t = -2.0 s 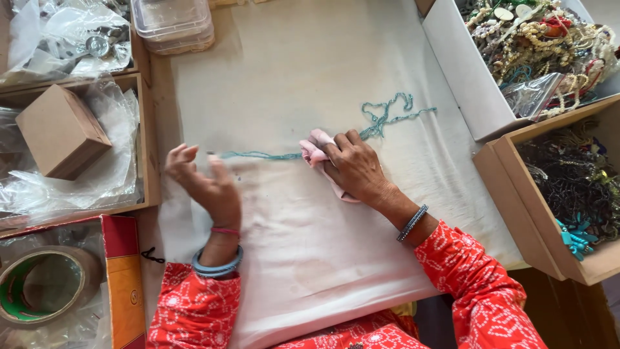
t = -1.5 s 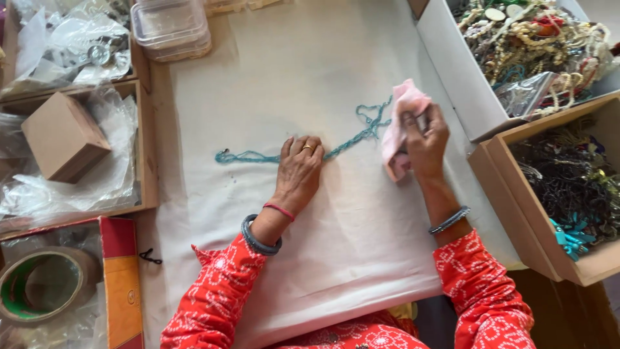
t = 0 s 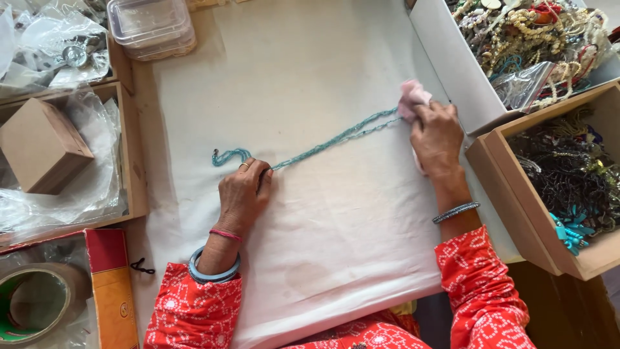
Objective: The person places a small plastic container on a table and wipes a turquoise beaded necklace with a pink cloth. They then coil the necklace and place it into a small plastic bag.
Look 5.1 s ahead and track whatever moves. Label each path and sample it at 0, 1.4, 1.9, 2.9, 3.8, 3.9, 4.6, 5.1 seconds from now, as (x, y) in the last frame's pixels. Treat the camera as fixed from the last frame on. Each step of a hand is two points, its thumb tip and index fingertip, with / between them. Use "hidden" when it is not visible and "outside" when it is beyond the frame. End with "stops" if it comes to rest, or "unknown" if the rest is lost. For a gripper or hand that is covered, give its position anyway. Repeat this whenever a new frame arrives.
turquoise beaded necklace: (320, 148) (337, 133) (411, 43) (310, 175) (328, 161) (322, 167) (326, 162) (334, 160)
pink cloth: (414, 109) (424, 105) (428, 109) (322, 143) (383, 105) (341, 123) (407, 112) (398, 110)
left hand: (270, 171)/(267, 172) (323, 119)/(317, 100) (372, 77)/(374, 55) (298, 212)/(284, 217) (298, 211)/(285, 217) (298, 211)/(284, 217) (277, 187)/(268, 170) (319, 183)/(319, 176)
right hand: (412, 120)/(411, 109) (420, 116)/(422, 104) (428, 114)/(427, 102) (336, 159)/(330, 150) (387, 126)/(381, 113) (350, 149)/(342, 134) (399, 131)/(414, 98) (404, 126)/(399, 102)

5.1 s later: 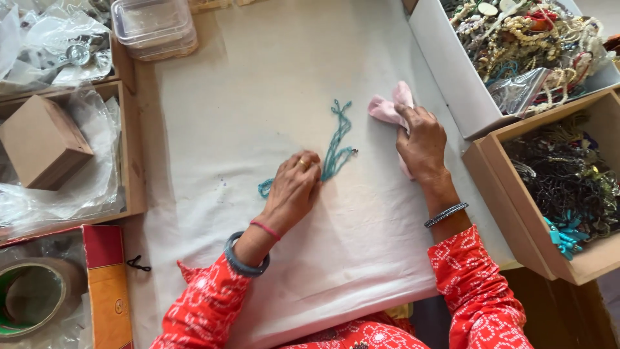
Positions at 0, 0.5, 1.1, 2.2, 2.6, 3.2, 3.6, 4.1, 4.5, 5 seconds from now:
turquoise beaded necklace: (331, 160) (329, 176) (331, 176) (354, 153) (352, 153) (350, 161) (352, 161) (344, 163) stops
pink cloth: (395, 111) (359, 126) (375, 118) (412, 107) (406, 107) (362, 134) (428, 119) (441, 128) stops
left hand: (317, 182)/(317, 175) (314, 196)/(311, 191) (314, 197)/(312, 191) (350, 171)/(344, 163) (342, 169)/(340, 167) (342, 173)/(340, 168) (343, 170)/(342, 167) (329, 155)/(327, 153) (343, 162)/(338, 158) (343, 163)/(340, 155)
right hand: (401, 128)/(396, 104) (382, 139)/(366, 125) (393, 136)/(383, 119) (417, 128)/(415, 106) (413, 124)/(410, 105) (387, 139)/(369, 128) (427, 130)/(426, 111) (394, 141)/(386, 132) (358, 155)/(353, 145) (350, 160)/(348, 154)

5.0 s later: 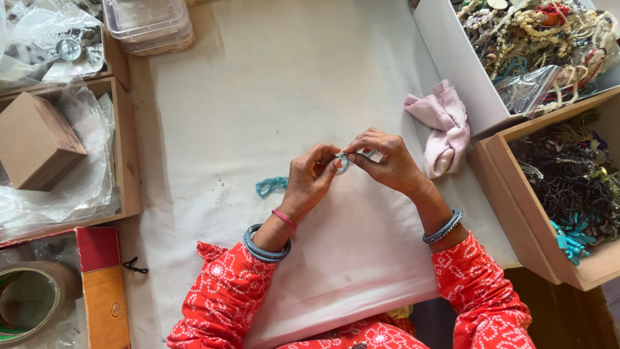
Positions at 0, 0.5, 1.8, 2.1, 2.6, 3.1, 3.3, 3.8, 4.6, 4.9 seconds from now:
turquoise beaded necklace: (342, 164) (342, 167) (341, 169) (340, 167) (340, 168) (341, 171) (340, 171) (340, 169) (339, 169) (334, 174)
left hand: (340, 161)/(338, 152) (340, 160)/(339, 159) (340, 165)/(338, 163) (338, 166)/(338, 162) (338, 167)/(337, 162) (337, 163)/(342, 166) (337, 163)/(340, 166) (341, 166)/(336, 165) stops

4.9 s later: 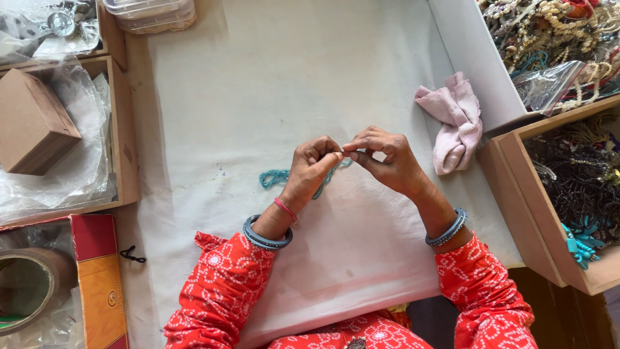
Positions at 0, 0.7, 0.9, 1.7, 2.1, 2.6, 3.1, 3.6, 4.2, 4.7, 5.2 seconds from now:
pink cloth: (454, 120) (468, 113) (467, 112) (460, 124) stops
left hand: (338, 155)/(337, 159) (331, 146)/(336, 154) (332, 147)/(338, 155) (342, 148)/(349, 154) (346, 153)/(350, 150) (348, 153)/(349, 151) (342, 155)/(343, 153) stops
right hand: (350, 157)/(344, 147) (394, 138)/(406, 109) (395, 137)/(404, 110) (350, 151)/(348, 141) stops

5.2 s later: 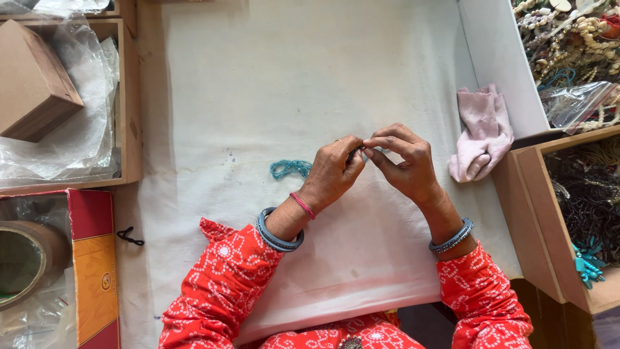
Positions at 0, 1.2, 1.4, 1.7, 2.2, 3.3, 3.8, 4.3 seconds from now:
turquoise beaded necklace: (362, 154) (364, 153) (364, 153) (364, 153) (365, 156) (344, 170) (364, 157) (363, 159)
pink cloth: (482, 133) (482, 133) (482, 133) (482, 133) (492, 129) (400, 136) (425, 137) (490, 185)
left hand: (358, 152)/(361, 148) (365, 152)/(364, 126) (365, 152)/(365, 126) (361, 147)/(363, 124) (357, 139)/(360, 126) (354, 140)/(360, 142) (359, 148)/(354, 144) (353, 147)/(350, 143)
right hand: (366, 149)/(365, 141) (372, 144)/(369, 134) (373, 143)/(370, 133) (415, 133)/(423, 115) (452, 132)/(480, 93) (388, 147)/(383, 130) (406, 142)/(402, 131) (457, 201)/(462, 192)

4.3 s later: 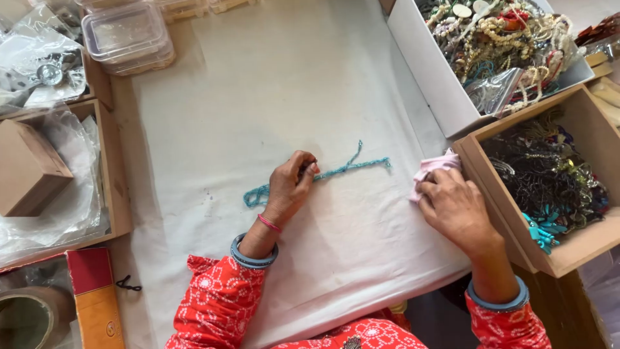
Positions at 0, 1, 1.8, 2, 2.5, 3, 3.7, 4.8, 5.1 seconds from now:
turquoise beaded necklace: (326, 174) (303, 164) (315, 144) (317, 143) (321, 123) (320, 128) (321, 124) (255, 178) (259, 156)
pink cloth: (434, 173) (426, 188) (426, 188) (410, 178) (281, 200) (273, 194) (309, 159) (292, 164) (329, 133)
left hand: (315, 165)/(312, 162) (228, 144)/(232, 140) (249, 168)/(248, 167) (249, 174)/(248, 171) (245, 180)/(241, 163) (242, 183)/(242, 177) (241, 182)/(238, 180) (167, 208)/(166, 201) (138, 204)/(133, 202)
right hand: (418, 194)/(423, 184) (329, 171)/(321, 155) (377, 118)/(376, 91) (397, 183)/(408, 158) (284, 180)/(278, 175) (293, 184)/(282, 173) (324, 150)/(315, 140) (297, 150)/(287, 140) (338, 127)/(331, 121)

